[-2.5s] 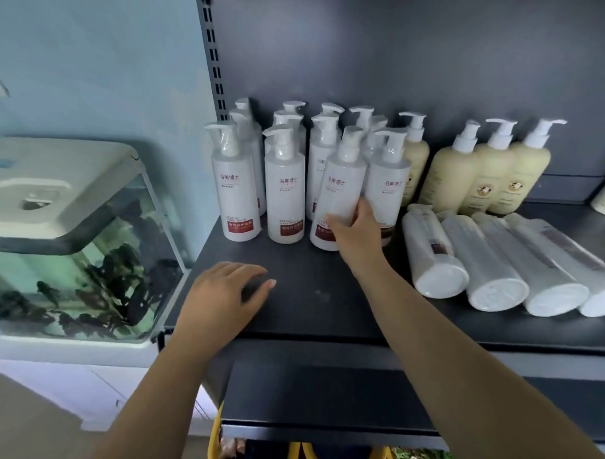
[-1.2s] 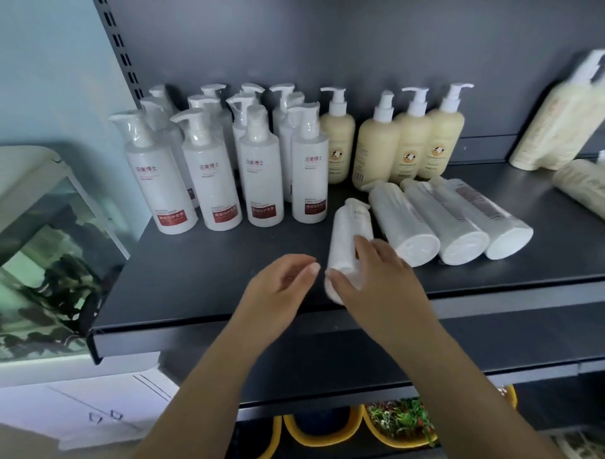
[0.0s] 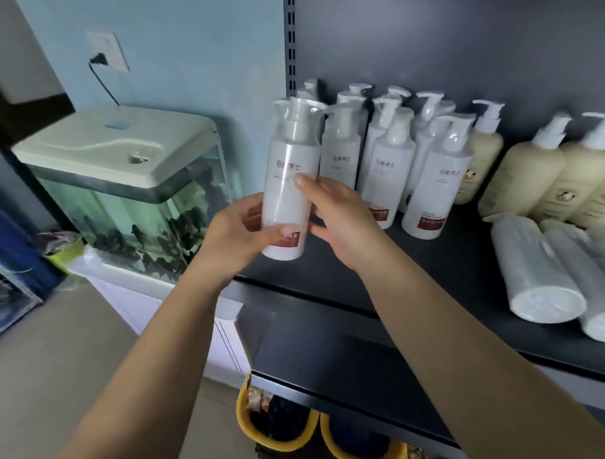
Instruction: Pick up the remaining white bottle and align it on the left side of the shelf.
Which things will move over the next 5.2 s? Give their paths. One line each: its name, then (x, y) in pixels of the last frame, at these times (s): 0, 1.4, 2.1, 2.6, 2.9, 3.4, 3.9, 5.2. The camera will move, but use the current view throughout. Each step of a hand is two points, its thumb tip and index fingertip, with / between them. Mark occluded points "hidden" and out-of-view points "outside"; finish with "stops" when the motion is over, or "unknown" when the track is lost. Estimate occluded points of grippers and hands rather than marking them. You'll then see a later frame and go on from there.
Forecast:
white pump bottle with red label: (290, 186) (273, 179) stops
white pump bottle with red label: (532, 265) (514, 259) (443, 245) (344, 190) (330, 184) (321, 185) stops
white pump bottle with red label: (581, 276) (581, 276) (581, 276) (581, 276) (581, 276) (581, 276) (581, 276) (427, 252)
left hand: (304, 231)/(291, 196) (444, 276)/(452, 261) (477, 258)/(426, 213) (351, 205)/(338, 170) (322, 225)/(324, 199) (307, 242)/(308, 218) (401, 281)/(392, 278) (424, 292)/(424, 239)
right hand: (290, 176)/(285, 180) (498, 255)/(527, 254) (451, 291)/(434, 261) (327, 228)/(338, 202) (315, 222)/(333, 200) (321, 224)/(324, 212) (501, 232)/(522, 221) (416, 265)/(425, 230)

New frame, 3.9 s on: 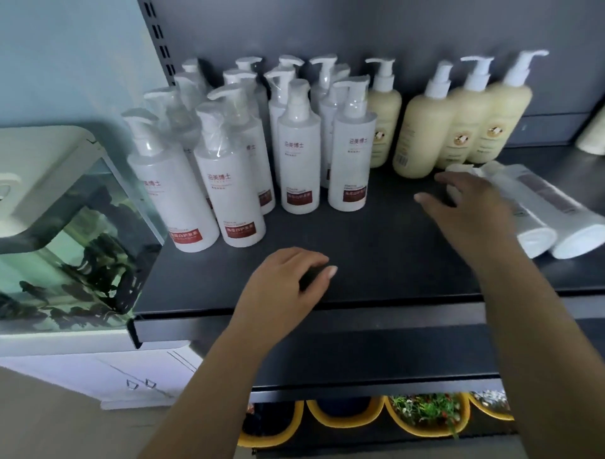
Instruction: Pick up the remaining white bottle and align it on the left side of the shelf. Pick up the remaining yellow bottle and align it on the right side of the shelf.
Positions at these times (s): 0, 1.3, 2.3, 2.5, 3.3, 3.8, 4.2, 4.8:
white pump bottle with red label: (510, 216) (353, 231) (299, 181) stops
white pump bottle with red label: (551, 208) (551, 208) (551, 208) (573, 201) (404, 199) (379, 182) (359, 179) (354, 177)
left hand: (335, 267)/(327, 263) (358, 272)/(347, 217) (301, 257)/(298, 244) (308, 262)/(301, 249) (308, 268)/(303, 258) (312, 269)/(305, 262) (314, 271)/(306, 265) (384, 256)/(385, 237)
right hand: (414, 190)/(430, 174) (343, 250)/(344, 209) (403, 185)/(412, 168) (505, 201)/(546, 171) (399, 214)/(402, 171) (367, 214)/(372, 161) (345, 210)/(360, 177) (386, 184)/(386, 176)

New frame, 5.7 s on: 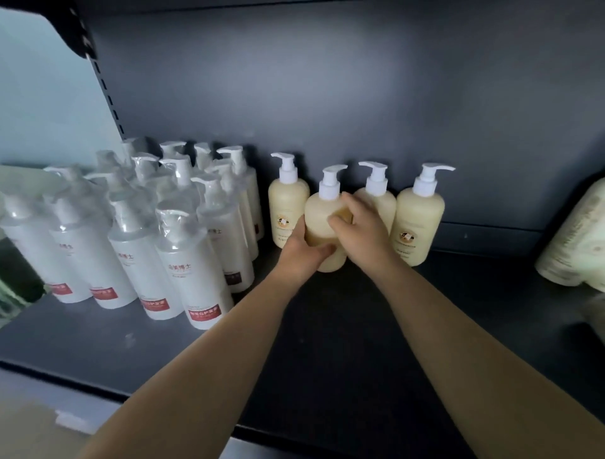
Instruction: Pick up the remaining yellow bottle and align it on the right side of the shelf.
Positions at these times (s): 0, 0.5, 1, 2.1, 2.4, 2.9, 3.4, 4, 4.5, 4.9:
short yellow pump bottle: (287, 205) (287, 205) (287, 205) (312, 211) (311, 210) (307, 207) stops
short yellow pump bottle: (327, 223) (355, 242) (325, 230) (360, 220) (355, 217) (350, 213) stops
short yellow pump bottle: (378, 203) (378, 203) (378, 203) (378, 203) (378, 203) (378, 203) (411, 223) (387, 263) (373, 261) (375, 249)
short yellow pump bottle: (417, 221) (417, 221) (417, 221) (417, 221) (417, 221) (417, 221) (417, 221) (417, 221) (458, 226) (436, 234)
left hand: (337, 243)/(323, 214) (371, 267)/(372, 230) (335, 248)/(317, 211) (321, 222)/(300, 197) (318, 225)/(299, 198) (316, 231)/(300, 203) (331, 219)/(315, 200) (405, 289)/(384, 234) (394, 290)/(357, 234) (392, 276)/(368, 228)
right hand: (331, 212)/(337, 186) (346, 205)/(353, 208) (317, 207)/(329, 199) (344, 212)/(377, 203) (342, 209)/(369, 202) (339, 206)/(362, 199) (401, 211)/(434, 196) (389, 226)/(392, 244) (456, 239)/(490, 234) (421, 249)/(446, 234)

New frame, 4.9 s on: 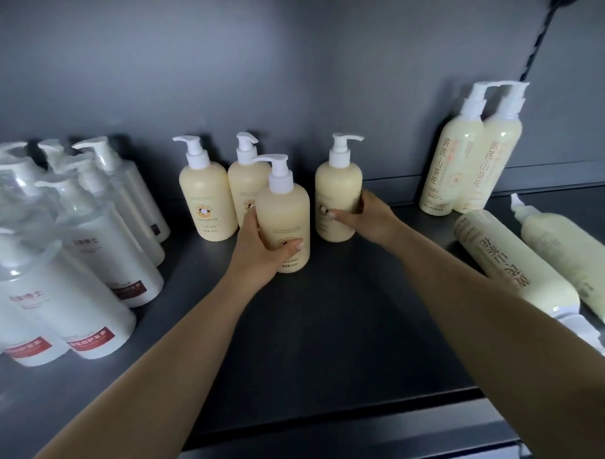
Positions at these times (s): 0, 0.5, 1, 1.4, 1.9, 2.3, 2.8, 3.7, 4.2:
short yellow pump bottle: (283, 221) (303, 193) (305, 181) (304, 183) stops
short yellow pump bottle: (337, 195) (365, 194) (352, 183) (346, 182) stops
tall cream pump bottle: (517, 265) (517, 265) (517, 265) (517, 265) (517, 265) (494, 269) (472, 268) (438, 221) (415, 193)
left hand: (303, 242)/(272, 202) (322, 218)/(292, 188) (320, 208)/(279, 182) (321, 217)/(284, 189) (390, 274)/(381, 252) (472, 288)/(454, 283) (472, 242)/(503, 253) (472, 253)/(447, 206) (448, 229)/(415, 189)
right hand: (325, 211)/(346, 193) (356, 213)/(377, 187) (351, 201)/(358, 184) (347, 201)/(351, 188) (418, 244)/(422, 226) (515, 261)/(507, 252) (556, 243)/(506, 245) (476, 172)/(462, 185) (468, 230)/(476, 204)

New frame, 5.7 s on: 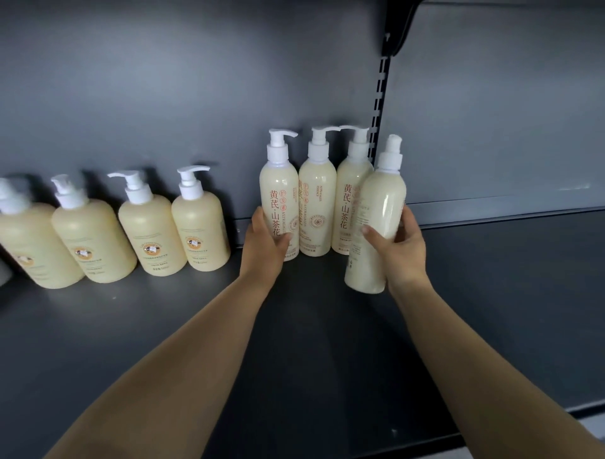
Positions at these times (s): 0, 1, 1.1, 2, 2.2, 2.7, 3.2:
tall cream pump bottle: (280, 202) (284, 215) (297, 225) (286, 220) stops
tall cream pump bottle: (376, 223) (369, 216) (369, 218) (338, 215) (340, 216) (332, 225) (332, 220)
tall cream pump bottle: (317, 199) (317, 199) (317, 199) (271, 177) (298, 180) (291, 178) (291, 178)
tall cream pump bottle: (350, 194) (350, 194) (350, 194) (314, 187) (319, 188) (314, 178) (314, 178)
left hand: (289, 233)/(266, 205) (298, 265)/(271, 232) (310, 280)/(283, 239) (306, 251)/(287, 206) (300, 257)/(289, 217) (297, 267)/(275, 225) (297, 267)/(277, 231)
right hand: (359, 227)/(384, 201) (348, 230)/(359, 210) (349, 230)/(358, 210) (321, 231)/(325, 208) (324, 232)/(331, 209) (320, 250)/(340, 218) (318, 244)/(340, 224)

